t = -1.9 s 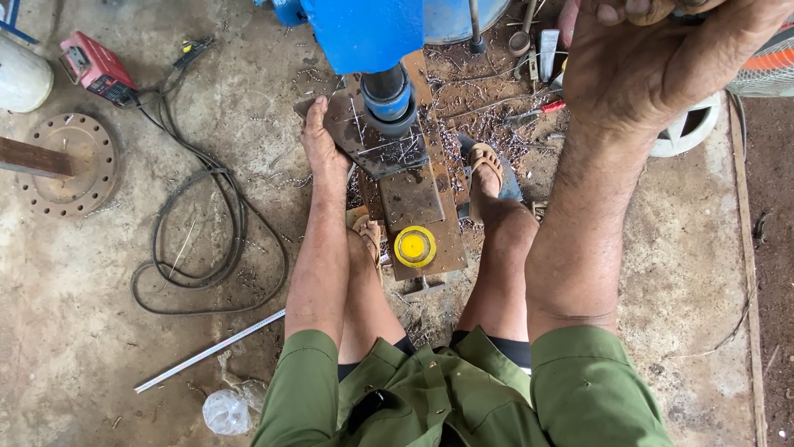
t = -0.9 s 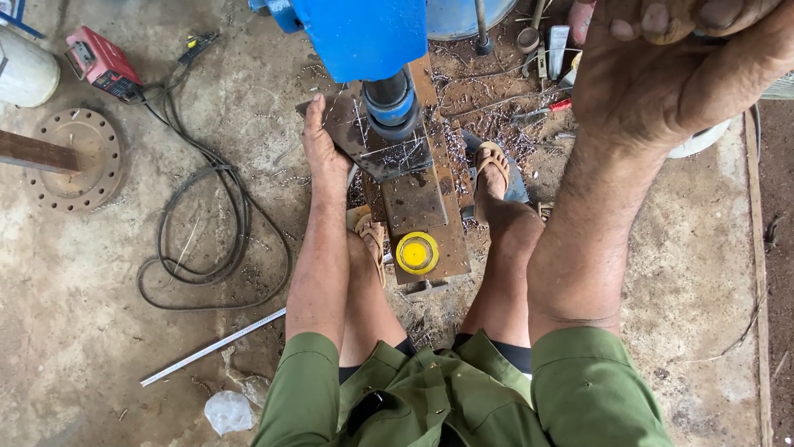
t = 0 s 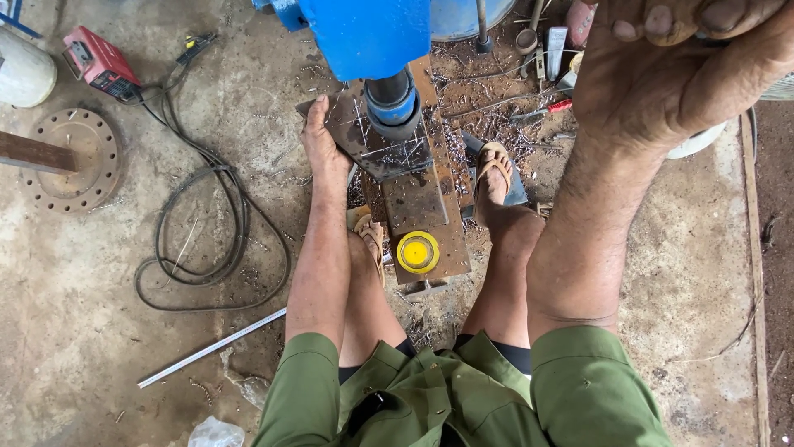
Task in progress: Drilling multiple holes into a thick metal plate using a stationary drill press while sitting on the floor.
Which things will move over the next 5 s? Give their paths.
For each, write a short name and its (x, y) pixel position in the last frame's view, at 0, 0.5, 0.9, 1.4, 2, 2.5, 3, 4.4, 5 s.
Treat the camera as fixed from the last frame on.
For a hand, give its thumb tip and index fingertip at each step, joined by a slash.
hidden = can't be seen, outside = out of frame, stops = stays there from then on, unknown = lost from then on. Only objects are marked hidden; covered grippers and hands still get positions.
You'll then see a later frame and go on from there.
black drill press feed handle: (712, 41) (705, 43) (704, 43) (701, 45) (696, 49) (696, 52) (693, 54) hidden hidden
right hand: outside/(719, 46) outside/(723, 43) outside/(714, 46) outside/(714, 46) outside/(702, 51) outside/(702, 51) outside/(699, 58) stops

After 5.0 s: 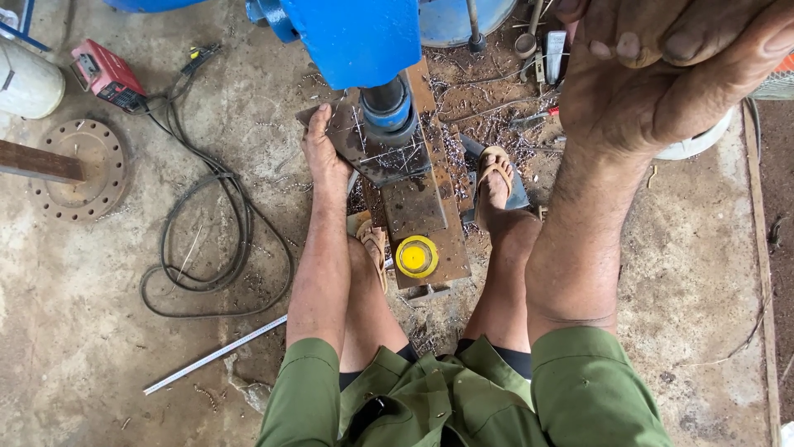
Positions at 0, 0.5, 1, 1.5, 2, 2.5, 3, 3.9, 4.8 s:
right hand: (786, 44)/(689, 65) (784, 53)/(687, 66) (787, 51)/(685, 64) (788, 56)/(687, 67) outside/(685, 69) outside/(687, 68) outside/(687, 68) outside/(688, 70) outside/(684, 84)

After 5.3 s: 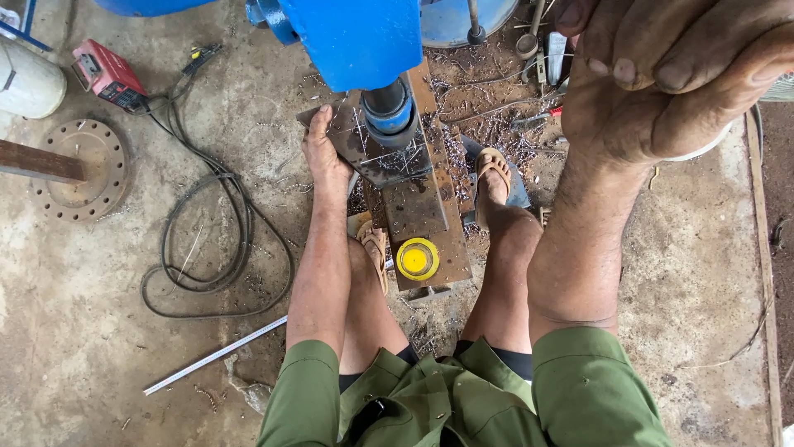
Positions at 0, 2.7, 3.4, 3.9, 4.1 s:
right hand: (788, 64)/(683, 92) outside outside outside outside

